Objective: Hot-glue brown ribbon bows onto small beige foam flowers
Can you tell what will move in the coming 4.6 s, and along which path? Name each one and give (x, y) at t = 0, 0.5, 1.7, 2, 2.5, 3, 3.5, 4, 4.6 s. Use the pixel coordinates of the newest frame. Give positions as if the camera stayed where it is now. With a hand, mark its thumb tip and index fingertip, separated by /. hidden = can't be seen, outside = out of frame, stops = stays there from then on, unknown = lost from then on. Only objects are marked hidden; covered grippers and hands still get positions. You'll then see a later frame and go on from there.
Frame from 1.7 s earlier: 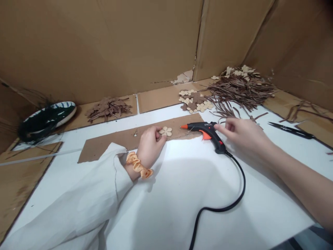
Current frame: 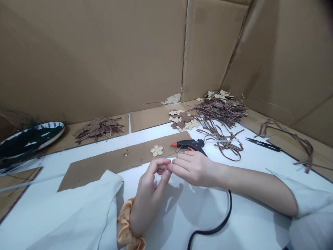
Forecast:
brown ribbon strip: (162, 169) (171, 159) (179, 156) (179, 157) (176, 160) (174, 167) (174, 171) (173, 173) (176, 171)
left hand: (167, 169)/(168, 163) (165, 169)/(164, 161) (184, 172)/(175, 173) (185, 173)/(175, 174) (169, 161)/(165, 161) (171, 167)/(173, 170) (169, 167)/(169, 174) (167, 168)/(166, 174) (148, 148)/(152, 145)
right hand: (174, 168)/(172, 170) (171, 161)/(173, 162) (177, 150)/(174, 157) (177, 151)/(176, 157) (175, 156)/(175, 159) (176, 170)/(177, 162) (171, 172)/(172, 165) (169, 175)/(172, 174) (171, 167)/(174, 171)

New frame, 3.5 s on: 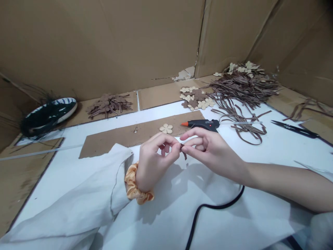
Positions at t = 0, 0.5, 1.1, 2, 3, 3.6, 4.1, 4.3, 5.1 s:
small beige and brown foam flower: (166, 128) (166, 128) (166, 128) (167, 128) (178, 137) (178, 138) stops
brown ribbon strip: (183, 149) (183, 150) (186, 148) (182, 143) (183, 142) (183, 142) hidden hidden hidden
left hand: (178, 144)/(177, 151) (176, 145)/(175, 151) (156, 125)/(160, 122) (165, 130)/(166, 128) (176, 142)/(177, 143) (176, 143)/(178, 144) (177, 144)/(179, 144) stops
right hand: (181, 149)/(181, 142) (178, 151)/(181, 151) (180, 144)/(184, 148) (182, 144)/(183, 149) (183, 142)/(185, 146) (184, 141)/(185, 146) stops

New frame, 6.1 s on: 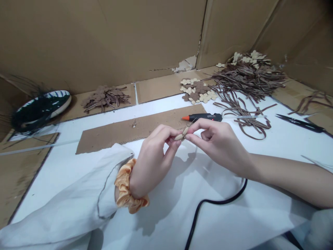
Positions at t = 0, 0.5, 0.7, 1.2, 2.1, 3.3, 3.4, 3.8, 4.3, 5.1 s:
brown ribbon strip: hidden hidden hidden hidden (185, 140) (186, 141) (186, 141) (188, 148) (189, 149) (188, 144)
left hand: (178, 140)/(181, 141) (179, 140)/(181, 141) (181, 142)/(181, 142) (181, 140)/(179, 144) (181, 139)/(178, 144) (180, 138)/(175, 145) (180, 138)/(175, 145) (181, 137)/(177, 144) (181, 138)/(177, 143) (184, 138)/(181, 139)
right hand: (187, 135)/(189, 138) (187, 136)/(193, 138) (187, 137)/(194, 138) (186, 139)/(193, 140) (185, 138)/(194, 136) (180, 148)/(189, 135) (180, 149)/(188, 135) (178, 146)/(186, 139) (181, 148)/(186, 140) (182, 144)/(187, 139)

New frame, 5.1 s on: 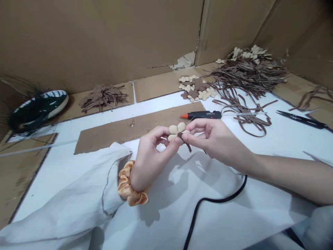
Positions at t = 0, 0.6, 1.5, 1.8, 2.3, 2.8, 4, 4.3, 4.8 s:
small beige and brown foam flower: (178, 132) (176, 134) (178, 136) (177, 136) (177, 136) (177, 135) (176, 133) (165, 123) (161, 116)
brown ribbon strip: (186, 143) (184, 146) (181, 139) (180, 140) (180, 140) (181, 139) (188, 142) (176, 132) (172, 124)
left hand: (182, 137)/(179, 138) (180, 137)/(175, 142) (179, 139)/(175, 144) (179, 139)/(176, 143) (178, 138)/(174, 144) (179, 138)/(175, 143) (180, 131)/(177, 141) (172, 121)/(165, 134) (166, 117)/(161, 126)
right hand: (180, 143)/(186, 138) (175, 146)/(182, 142) (180, 143)/(185, 144) (180, 143)/(185, 144) (178, 144)/(183, 146) (179, 144)/(183, 143) (180, 141)/(178, 140) (182, 135)/(178, 143) (179, 144)/(177, 141)

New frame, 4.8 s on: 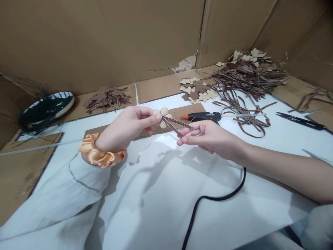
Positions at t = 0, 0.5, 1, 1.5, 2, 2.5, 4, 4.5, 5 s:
small beige and brown foam flower: (162, 117) (161, 120) (177, 130) (175, 132) (176, 138) (179, 136) (179, 128) (180, 132) (174, 130)
brown ribbon strip: (173, 124) (173, 128) (184, 139) (184, 142) (186, 147) (189, 143) (185, 137) (191, 147) (185, 146)
left hand: (167, 117)/(163, 126) (167, 119)/(162, 130) (183, 134)/(178, 142) (181, 135)/(178, 142) (179, 141)/(176, 150) (183, 141)/(181, 146) (180, 129)/(180, 134) (175, 121)/(181, 124) (177, 129)/(174, 139)
right hand: (179, 143)/(178, 141) (179, 145)/(177, 144) (178, 137)/(181, 138) (178, 142)/(181, 139) (178, 142)/(181, 138) (181, 135)/(183, 136) (185, 117)/(180, 137) (181, 134)/(179, 137) (178, 146)/(181, 142)

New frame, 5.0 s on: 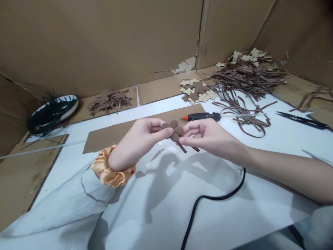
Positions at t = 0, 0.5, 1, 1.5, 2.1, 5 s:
small beige and brown foam flower: (173, 130) (171, 127) (163, 120) (162, 120) (160, 117) hidden
brown ribbon strip: (184, 146) (180, 138) (181, 124) (179, 123) (176, 121) hidden
left hand: (176, 130)/(173, 139) (175, 128)/(171, 134) (168, 119)/(167, 125) (164, 119)/(166, 125) (162, 116)/(164, 122) (187, 80)/(183, 76)
right hand: (177, 146)/(180, 142) (178, 134)/(180, 134) (172, 131)/(174, 129) (174, 127)/(171, 128) (172, 131)/(170, 129) (208, 129)/(213, 127)

